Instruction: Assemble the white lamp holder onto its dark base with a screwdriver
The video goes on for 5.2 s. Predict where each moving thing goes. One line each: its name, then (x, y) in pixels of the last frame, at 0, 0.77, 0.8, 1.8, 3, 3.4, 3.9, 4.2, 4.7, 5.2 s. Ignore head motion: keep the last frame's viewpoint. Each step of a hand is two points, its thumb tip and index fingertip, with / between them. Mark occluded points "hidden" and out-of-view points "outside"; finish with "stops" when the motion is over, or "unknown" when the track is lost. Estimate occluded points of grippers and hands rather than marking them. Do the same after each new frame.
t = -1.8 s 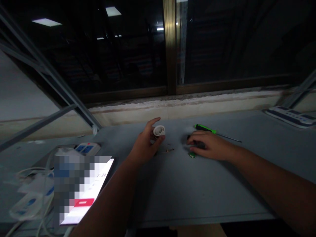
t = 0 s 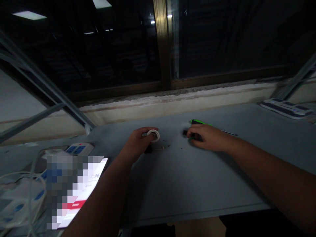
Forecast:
white lamp holder: (153, 136) (157, 139) (157, 139) (171, 144) (166, 141) (141, 140) hidden hidden hidden hidden
dark base body: (149, 149) (149, 149) (149, 149) (149, 149) (149, 149) (149, 149) (148, 146) (150, 149) (157, 133) (166, 135)
flat dark base cover: (187, 133) (187, 133) (187, 133) hidden hidden (190, 133) (195, 130) (194, 130) (194, 130) hidden
left hand: (157, 135)/(158, 130) (161, 138)/(159, 133) (161, 138)/(159, 133) (177, 146)/(171, 139) (169, 139)/(168, 135) (141, 139)/(142, 140) (149, 149)/(153, 141) (151, 153)/(156, 147) (158, 136)/(158, 127) (167, 139)/(166, 133)
right hand: (193, 141)/(188, 139) (188, 139)/(186, 138) (187, 139)/(185, 137) (179, 145)/(178, 146) (182, 138)/(176, 138) (192, 135)/(187, 132) (191, 132)/(189, 128) (173, 149)/(164, 144) (181, 145)/(179, 148) (188, 137)/(181, 138)

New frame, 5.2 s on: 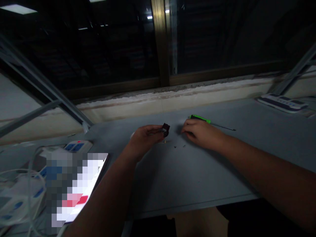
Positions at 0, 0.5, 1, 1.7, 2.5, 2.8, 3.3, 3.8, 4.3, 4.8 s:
dark base body: (165, 130) (159, 128) (164, 131) (170, 133) (165, 129) (164, 130) (172, 134) (173, 134) (174, 135) (145, 122)
small green insert: (192, 135) (192, 135) (192, 135) (192, 135) (192, 135) (194, 132) (187, 133) (178, 134) (176, 133) hidden
left hand: (166, 134)/(165, 128) (161, 126)/(159, 122) (166, 130)/(161, 130) (172, 133)/(165, 134) (170, 130)/(163, 127) (169, 130)/(163, 127) (176, 139)/(174, 131) (177, 136)/(172, 132) (177, 136)/(172, 130) (147, 116)/(142, 116)
right hand: (187, 133)/(181, 133) (180, 136)/(180, 138) (178, 131)/(177, 130) (176, 135)/(173, 135) (190, 122)/(183, 120) (193, 136)/(189, 132) (183, 135)/(177, 132) (181, 138)/(177, 134) (177, 135)/(180, 130) (177, 140)/(170, 136)

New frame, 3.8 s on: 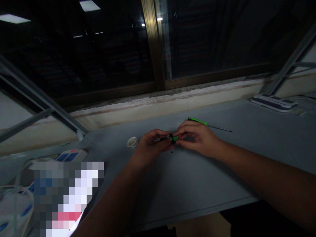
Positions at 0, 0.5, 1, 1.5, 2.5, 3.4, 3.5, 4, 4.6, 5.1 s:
white lamp holder: (132, 142) (132, 142) (132, 142) (132, 142) (132, 142) (132, 142) (132, 142) (129, 146) (177, 135) (180, 134)
dark base body: (170, 139) (171, 139) (141, 128) (148, 127) (170, 138) (167, 143) (164, 140) (116, 125) (145, 130) (160, 137)
small green insert: (175, 139) (173, 137) hidden hidden hidden hidden hidden (114, 131) (142, 135) (151, 138)
small metal contact pin: (163, 147) (163, 147) (163, 147) (166, 143) (173, 135) (171, 140) (166, 137) hidden hidden hidden
left hand: (174, 141)/(169, 137) (174, 141)/(169, 134) (143, 122)/(138, 122) (145, 128)/(138, 125) (170, 139)/(168, 134) (169, 141)/(166, 140) (164, 137)/(160, 136) (116, 123)/(111, 122) (146, 128)/(144, 127) (162, 136)/(159, 135)
right hand: (178, 143)/(174, 138) (174, 140)/(177, 134) (174, 144)/(168, 141) (169, 141)/(167, 143) (175, 137)/(175, 136) (177, 142)/(173, 143) (177, 141)/(171, 135) (137, 149)/(130, 144) (183, 137)/(181, 136) (192, 133)/(190, 129)

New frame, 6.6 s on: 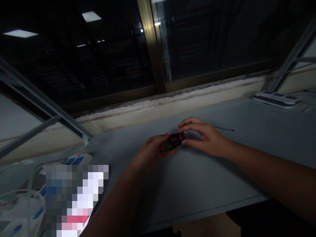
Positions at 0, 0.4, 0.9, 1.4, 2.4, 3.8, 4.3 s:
dark base body: (171, 142) (173, 145) (176, 142) (116, 126) (163, 135) (173, 146) (174, 147)
flat dark base cover: (177, 139) (177, 141) (180, 141) (116, 126) (163, 136) (177, 146) (178, 148)
small metal contact pin: hidden hidden hidden (115, 117) (166, 125) hidden hidden
left hand: (170, 135)/(174, 138) (174, 139)/(176, 139) (178, 145)/(176, 138) (116, 124)/(113, 122) (162, 132)/(166, 133) (182, 155)/(177, 140) (184, 157)/(179, 142)
right hand: (183, 142)/(178, 134) (182, 147)/(175, 139) (182, 149)/(176, 138) (181, 152)/(176, 150) (186, 135)/(181, 136) (182, 145)/(180, 144) (181, 149)/(181, 146)

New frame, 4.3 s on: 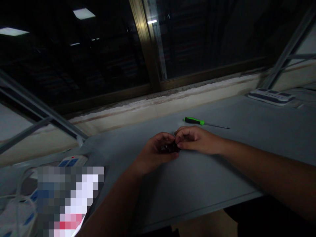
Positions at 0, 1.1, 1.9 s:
dark base body: (169, 147) (169, 141) (166, 140)
flat dark base cover: (170, 147) (170, 141) (166, 141)
left hand: (180, 157)/(174, 142) (176, 148)/(171, 136) (176, 147)/(172, 136)
right hand: (177, 148)/(177, 145) (179, 134)/(179, 132) (180, 140)/(177, 138)

